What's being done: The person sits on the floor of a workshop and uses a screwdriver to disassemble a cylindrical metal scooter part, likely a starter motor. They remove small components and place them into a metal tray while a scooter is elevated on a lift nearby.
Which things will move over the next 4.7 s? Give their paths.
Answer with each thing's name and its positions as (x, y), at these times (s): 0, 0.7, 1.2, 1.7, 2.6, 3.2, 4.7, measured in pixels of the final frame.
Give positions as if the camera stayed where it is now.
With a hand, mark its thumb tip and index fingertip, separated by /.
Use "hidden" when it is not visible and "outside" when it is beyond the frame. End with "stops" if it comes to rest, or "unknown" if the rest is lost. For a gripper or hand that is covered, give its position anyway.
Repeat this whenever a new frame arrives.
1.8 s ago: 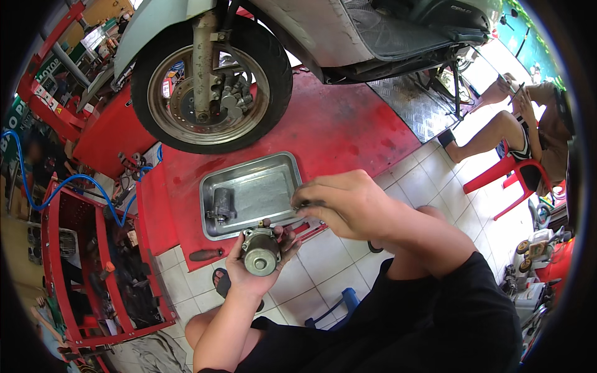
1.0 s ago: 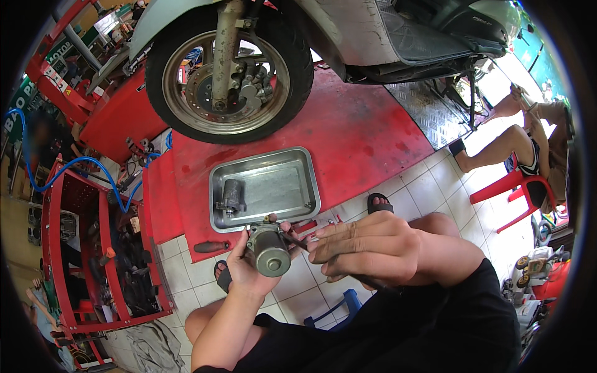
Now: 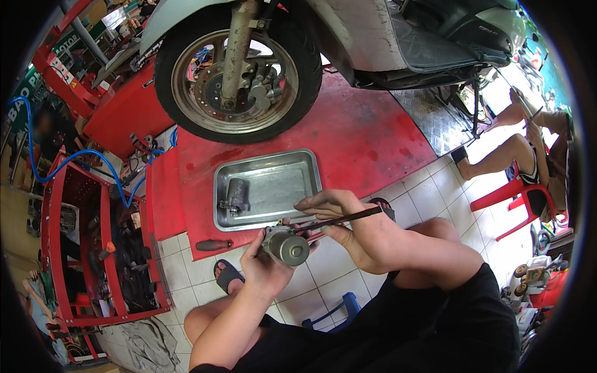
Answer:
black T-handle wrench: (336, 221) (336, 238) (338, 229) (351, 241) (332, 249) (346, 251) (338, 245)
left hand: (262, 229)/(288, 220) (252, 231)/(274, 217) (250, 231)/(274, 215) (247, 234)/(272, 217) (245, 232)/(272, 215) (249, 232)/(276, 216) (250, 234)/(275, 218)
right hand: (324, 227)/(317, 196) (326, 240)/(317, 223) (324, 232)/(327, 223) (326, 252)/(333, 237) (335, 270)/(333, 253) (331, 261)/(333, 249) (332, 250)/(334, 248)

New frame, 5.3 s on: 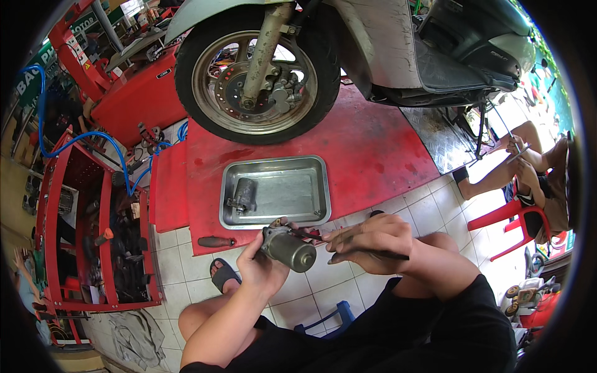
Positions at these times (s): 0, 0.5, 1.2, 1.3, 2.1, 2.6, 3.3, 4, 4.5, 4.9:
cylindrical metal starter motor: (290, 248) (291, 252) (271, 235) (260, 232) (262, 245) (266, 236) (255, 211) (272, 215) stops
black T-handle wrench: (354, 248) (353, 257) (359, 185) (350, 174) (329, 204) (316, 189) (321, 188) (296, 224) (294, 229) (289, 232)
left hand: (259, 233)/(285, 219) (257, 234)/(286, 220) (244, 224)/(269, 211) (235, 220)/(259, 205) (241, 213)/(272, 207) (246, 211)/(274, 202) (231, 208)/(251, 191) (242, 213)/(264, 196) stops
right hand: (342, 252)/(344, 245) (359, 252)/(344, 263) (367, 179)/(360, 175) (346, 176)/(340, 175) (320, 215)/(322, 208) (316, 202)/(324, 194) (302, 204)/(308, 199) (287, 240)/(290, 226) stops

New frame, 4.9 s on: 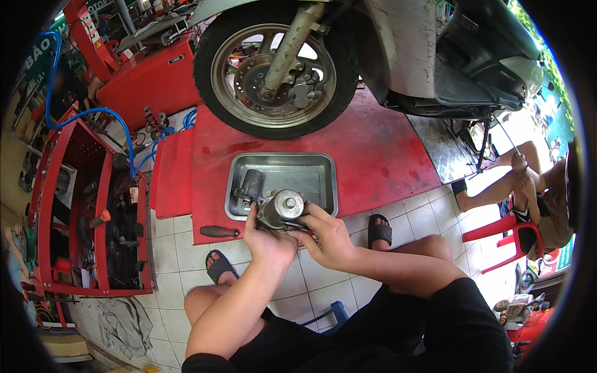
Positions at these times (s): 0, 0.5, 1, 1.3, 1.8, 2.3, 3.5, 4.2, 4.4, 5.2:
cylindrical metal starter motor: (282, 209) (282, 209) (282, 206) (281, 206) (285, 207) (289, 210) (289, 210) (227, 192) (206, 189) (211, 212)
black T-handle wrench: (298, 226) (299, 230) (317, 237) (322, 234) (324, 239) (317, 238) (308, 233) (320, 191) (367, 149) (359, 187)
left hand: (253, 207)/(277, 190) (254, 207)/(282, 192) (255, 205)/(289, 188) (256, 204)/(287, 188) (258, 202)/(291, 188) (262, 203)/(291, 189) (262, 206)/(286, 193) (206, 193)/(222, 172) (186, 192)/(201, 170) (193, 221)/(204, 201)
right hand: (295, 235)/(296, 222) (299, 240)/(297, 223) (305, 245)/(302, 228) (313, 238)/(302, 228) (312, 233)/(302, 226) (310, 233)/(306, 224) (303, 235)/(306, 222) (308, 199)/(312, 188) (355, 150)/(352, 140) (354, 183)/(349, 179)

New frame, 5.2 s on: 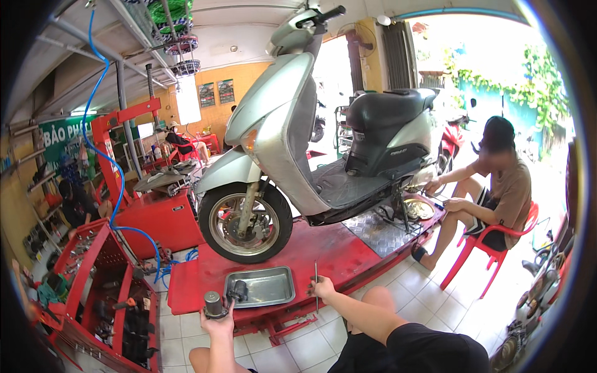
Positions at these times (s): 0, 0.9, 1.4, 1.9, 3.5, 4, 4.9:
cylindrical metal starter motor: (215, 304) (240, 295) (235, 287) (262, 304) (263, 309) stops
black T-handle wrench: (316, 283) (329, 279) (312, 246) (302, 264) (279, 279) (284, 283) (288, 282)
left hand: (202, 309)/(209, 297) (228, 300)/(236, 287) (222, 286)/(231, 275) (249, 302)/(262, 293) (246, 307)/(260, 301) stops
right hand: (311, 280)/(308, 279) (324, 282)/(327, 284) (300, 247)/(298, 247) (300, 260)/(298, 270) (277, 287)/(271, 279) (280, 290)/(277, 283) (282, 290)/(277, 280)

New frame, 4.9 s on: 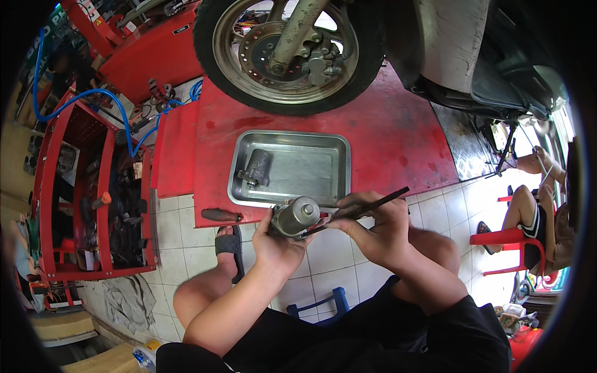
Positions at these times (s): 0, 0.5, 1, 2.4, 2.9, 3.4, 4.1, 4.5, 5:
cylindrical metal starter motor: (296, 217) (297, 217) (298, 217) (294, 224) (295, 222) (294, 214) (280, 229) (276, 236) (291, 252)
black T-handle wrench: (359, 210) (354, 207) (355, 219) (350, 224) (355, 238) (364, 229) (359, 191) (353, 187) (342, 185)
left hand: (270, 210)/(294, 199) (271, 210)/(294, 199) (270, 209)/(293, 200) (268, 213)/(286, 205) (268, 212)/(290, 203) (262, 203)/(284, 193) (257, 206)/(288, 191) (250, 211)/(284, 197) (261, 222)/(301, 201)
right hand: (343, 220)/(340, 200) (340, 221)/(338, 202) (338, 225)/(332, 216) (337, 230)/(344, 219) (349, 242)/(347, 246) (354, 233)/(356, 236) (344, 200)/(347, 194) (341, 198)/(343, 192) (334, 193)/(335, 186)

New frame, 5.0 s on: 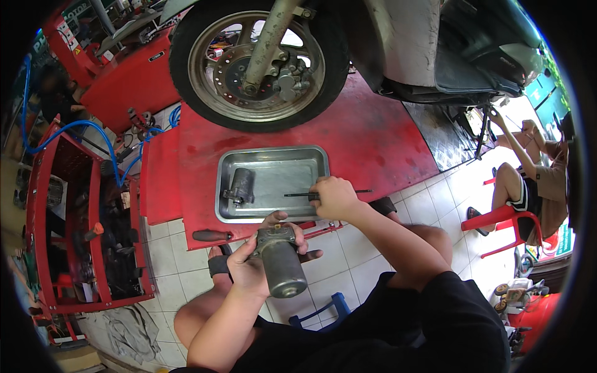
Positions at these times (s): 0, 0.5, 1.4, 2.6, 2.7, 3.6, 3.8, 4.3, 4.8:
cylindrical metal starter motor: (281, 260) (281, 270) (293, 272) (282, 260) (279, 258) (269, 225) (271, 223) (275, 218) (283, 227)
black T-handle wrench: (324, 193) (343, 188) (321, 245) (298, 246) (297, 248) (301, 233) (305, 227) (315, 224) (320, 227)
left hand: (249, 235)/(284, 212) (259, 233)/(294, 221) (284, 243)/(295, 220) (264, 233)/(275, 220) (260, 232)/(274, 219) (260, 229)/(271, 209) (252, 220)/(275, 209) (258, 213)/(281, 204) (265, 217)/(284, 206)
right hand: (317, 202)/(317, 195) (318, 213)/(319, 204) (310, 265)/(309, 245) (298, 260)/(301, 237) (298, 262)/(302, 240) (293, 246)/(301, 228) (299, 241)/(302, 223) (310, 237)/(308, 216) (313, 236)/(317, 221)

